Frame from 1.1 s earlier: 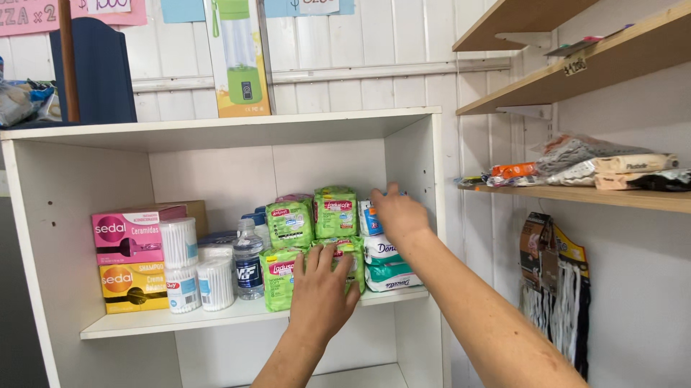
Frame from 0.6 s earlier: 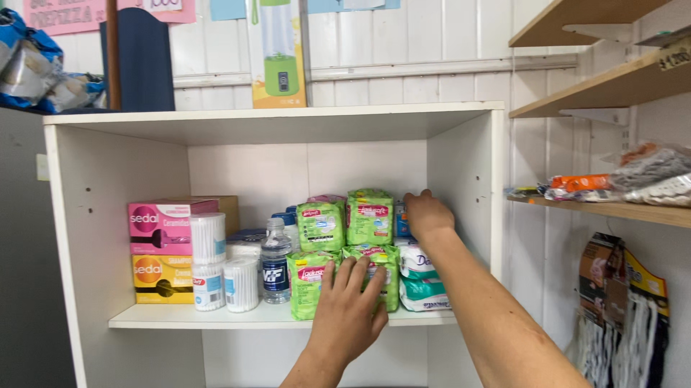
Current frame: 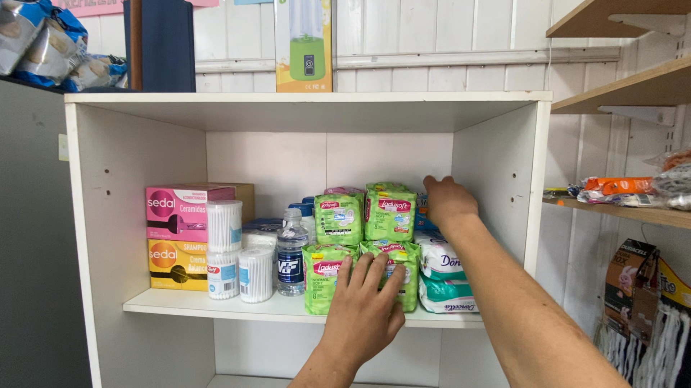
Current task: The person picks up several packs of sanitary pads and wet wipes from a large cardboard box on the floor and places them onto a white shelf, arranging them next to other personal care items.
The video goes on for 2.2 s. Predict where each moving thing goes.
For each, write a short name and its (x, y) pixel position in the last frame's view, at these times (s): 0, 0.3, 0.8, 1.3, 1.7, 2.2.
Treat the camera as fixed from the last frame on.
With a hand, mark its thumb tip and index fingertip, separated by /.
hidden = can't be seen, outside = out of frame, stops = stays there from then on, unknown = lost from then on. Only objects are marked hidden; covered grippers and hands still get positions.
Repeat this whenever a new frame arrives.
blue and white sanitary pad pack: (423, 210) (436, 216) (434, 212) (443, 220) stops
left hand: (396, 304)/(402, 269) (399, 306)/(404, 271) (403, 305)/(408, 268) (402, 305)/(408, 270) (402, 305)/(408, 270) (402, 320)/(415, 278)
right hand: (434, 209)/(429, 187) (450, 194)/(434, 184) (447, 207)/(441, 201) (465, 206)/(454, 200) (456, 214)/(450, 205) (468, 208)/(451, 198)

